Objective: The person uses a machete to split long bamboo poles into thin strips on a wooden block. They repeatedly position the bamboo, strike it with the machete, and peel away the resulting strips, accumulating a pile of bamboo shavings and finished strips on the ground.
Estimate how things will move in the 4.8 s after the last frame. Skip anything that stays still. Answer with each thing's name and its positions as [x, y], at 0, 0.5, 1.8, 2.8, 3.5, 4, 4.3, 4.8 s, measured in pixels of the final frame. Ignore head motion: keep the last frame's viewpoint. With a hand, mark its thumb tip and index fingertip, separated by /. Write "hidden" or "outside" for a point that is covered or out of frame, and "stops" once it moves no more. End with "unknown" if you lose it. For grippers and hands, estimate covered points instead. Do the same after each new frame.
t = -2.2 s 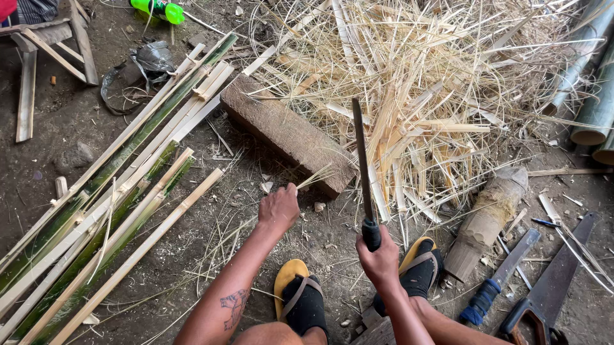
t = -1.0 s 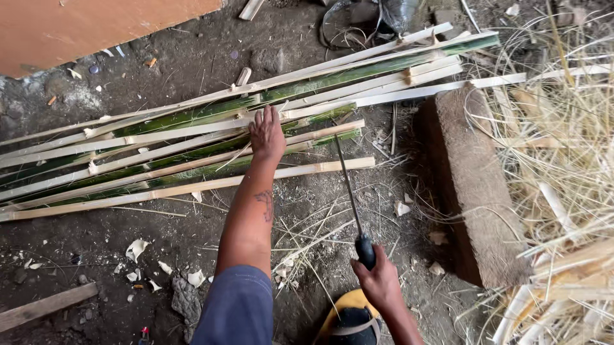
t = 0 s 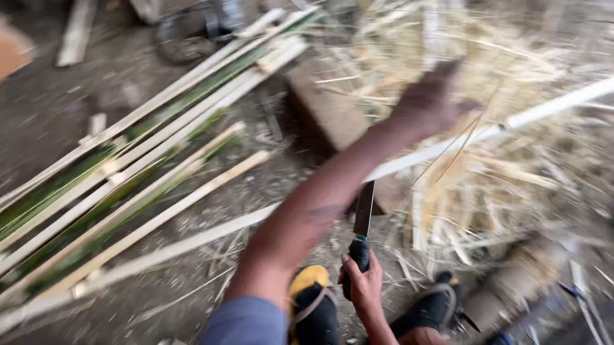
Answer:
machete with dark handle: [363, 220] [415, 217] [353, 191] [333, 164] [230, 233] [317, 175] [294, 189] [212, 226]
long pale bamboo strip: [374, 173] [413, 147] [530, 98] [477, 106] [459, 110] [465, 100] stops
left hand: [475, 115]/[463, 64] [241, 197]/[244, 187] [266, 194]/[257, 190] [390, 150]/[389, 142] [390, 146]/[385, 138] [385, 132]/[384, 121] [384, 129]/[383, 119] [383, 129]/[392, 112]
right hand: [343, 256]/[349, 256] [399, 249]/[398, 248] [348, 223]/[353, 223] [339, 222]/[337, 220] [253, 266]/[256, 251] [329, 222]/[335, 211] [311, 222]/[316, 210] [248, 260]/[248, 246]

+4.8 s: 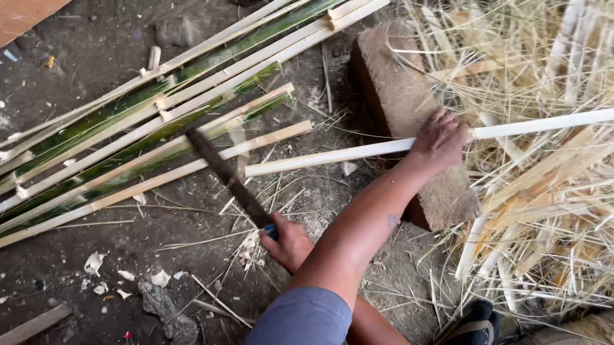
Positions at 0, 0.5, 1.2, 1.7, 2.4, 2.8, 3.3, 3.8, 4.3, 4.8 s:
machete with dark handle: [240, 195] [368, 169] [251, 190] [374, 169] [254, 191] [340, 173] [388, 155] [244, 184] [373, 158] [256, 174]
long pale bamboo strip: [571, 120] [577, 123] [570, 117] [575, 118] [584, 109] [578, 122] [582, 107] [583, 107] [572, 109] [588, 112]
left hand: [450, 133]/[467, 116] [448, 134]/[451, 137] [466, 125]/[465, 141] [458, 136]/[465, 128] [471, 127]/[459, 146] [463, 138]/[460, 132] [455, 139]/[457, 127] [464, 136]/[474, 119] [457, 127]/[454, 131] [472, 140]/[471, 129]
right hand: [265, 236]/[269, 222] [371, 228]/[375, 218] [274, 237]/[282, 226] [382, 223]/[388, 212] [264, 239]/[268, 228] [358, 222]/[360, 214] [367, 222]/[371, 216] [272, 230]/[279, 217] [377, 214]/[380, 207] [268, 226]/[276, 216]

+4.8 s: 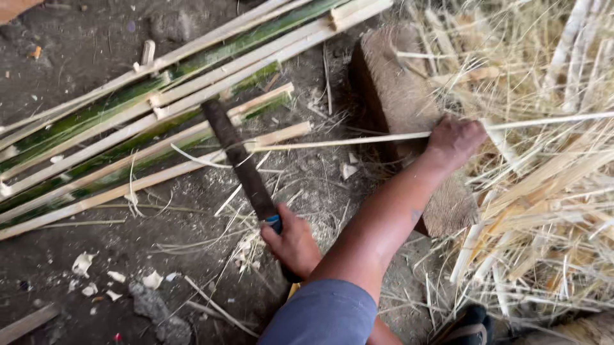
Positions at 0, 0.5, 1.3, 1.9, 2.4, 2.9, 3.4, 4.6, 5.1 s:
machete with dark handle: [249, 178] [428, 189] [418, 231] [362, 232] [426, 209] [429, 202] [456, 200] [478, 204] [436, 207]
long pale bamboo strip: [571, 119] outside outside [594, 174] [566, 143] [579, 156] [546, 155] [459, 167] [448, 180]
left hand: [462, 144]/[461, 134] [307, 172]/[294, 136] [323, 213]/[318, 210] [311, 207]/[306, 203] [286, 205]/[284, 202] [269, 207]/[264, 202] [235, 211]/[235, 202] [256, 205]/[252, 192] [257, 211]/[256, 207]
right hand: [262, 231]/[270, 221] [407, 245]/[435, 225] [401, 281]/[423, 284] [376, 278]/[395, 277] [425, 268]/[444, 266] [407, 262]/[428, 259] [456, 248]/[479, 254] [464, 257]/[495, 264] [419, 249]/[444, 254]

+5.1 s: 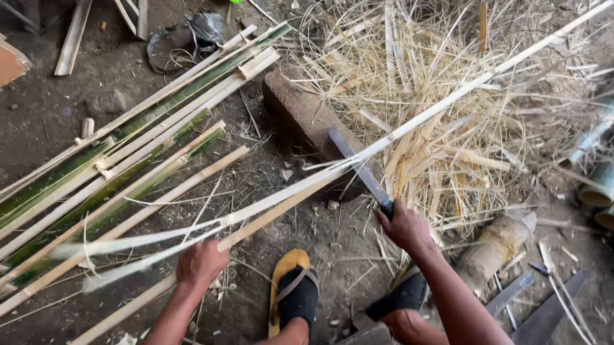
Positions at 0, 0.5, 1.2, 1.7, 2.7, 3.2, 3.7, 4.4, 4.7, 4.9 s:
machete with dark handle: [365, 174] [373, 163] [308, 222] [383, 165] [362, 178] [352, 185] [375, 175] [307, 221] [370, 177] [329, 198]
long pale bamboo strip: [365, 156] [333, 156] [369, 159] [353, 154] [341, 156] [338, 168] [343, 164] [338, 171] [325, 176] [310, 189]
left hand: [223, 242]/[220, 240] [194, 244]/[189, 249] [240, 238]/[236, 248] [271, 211]/[261, 203] [233, 227]/[224, 236] [232, 230]/[221, 242] [240, 229]/[226, 232] [233, 232]/[230, 239] [236, 234]/[228, 240] [272, 214]/[265, 226]
right hand: [367, 209]/[385, 207] [387, 203]/[402, 209] [341, 252]/[357, 237] [378, 205]/[388, 217] [369, 219]/[386, 221] [367, 226]/[379, 230] [383, 210]/[403, 213] [345, 248]/[359, 239] [379, 215]/[397, 215] [346, 241]/[361, 242]

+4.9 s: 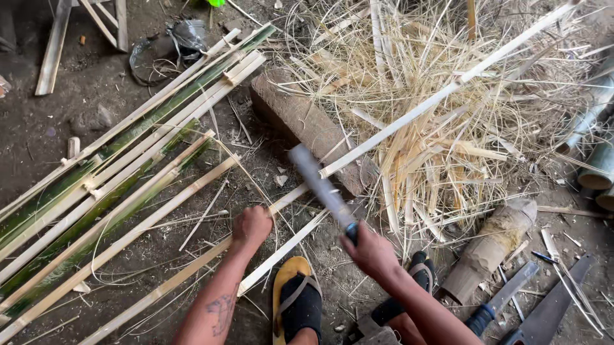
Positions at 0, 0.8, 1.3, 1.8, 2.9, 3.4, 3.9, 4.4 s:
machete with dark handle: [326, 195] [392, 162] [372, 163] [374, 163] [386, 157] [345, 177] [394, 165] [374, 168]
long pale bamboo strip: [307, 187] [310, 184] [296, 187] [296, 190] [270, 217] [251, 215] [241, 228] [240, 237]
left hand: [269, 214]/[264, 226] [226, 235]/[222, 237] [239, 228]/[237, 234] [216, 242]/[213, 249] [273, 225]/[266, 229] [232, 233]/[223, 231] [229, 229]/[225, 234] [245, 225]/[243, 234]
right hand: [345, 237]/[361, 237] [400, 200]/[420, 201] [380, 212]/[395, 208] [389, 204]/[406, 206] [385, 196]/[403, 203] [355, 215]/[375, 216] [395, 201]/[415, 205] [374, 214]/[390, 215]

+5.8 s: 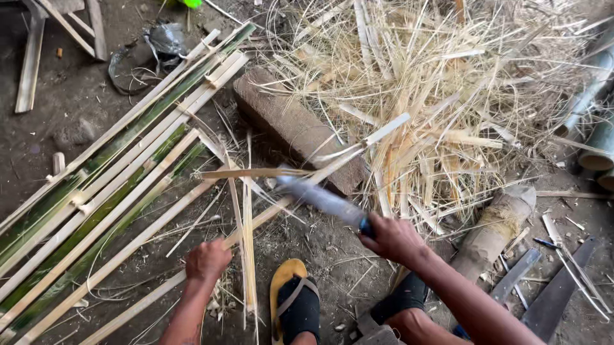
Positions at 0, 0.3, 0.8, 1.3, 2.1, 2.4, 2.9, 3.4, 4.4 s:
machete with dark handle: [328, 202] [376, 150] [365, 167] [310, 200] [357, 226] [361, 197] [416, 170] [381, 204] [393, 211]
long pale bamboo strip: [206, 257] [204, 259] [180, 260] [222, 201] stops
bunch of thin bamboo peelings: [245, 225] [245, 225] [245, 225] [252, 193] [275, 156] [322, 141] [300, 159] [310, 153] [322, 115]
left hand: [218, 251]/[216, 255] [213, 251]/[211, 249] [220, 219]/[224, 227] [263, 171]/[264, 174] [280, 150]/[281, 157] [316, 144]/[309, 142] [331, 164]/[331, 163] [339, 165]/[336, 162] [345, 148]/[351, 142]
right hand: [370, 228]/[381, 214] [392, 190]/[407, 191] [368, 213]/[387, 216] [316, 244]/[336, 246] [340, 233]/[344, 243] [342, 230]/[348, 222] [383, 231]/[395, 227] [373, 250]/[378, 246] [379, 244]/[383, 246]

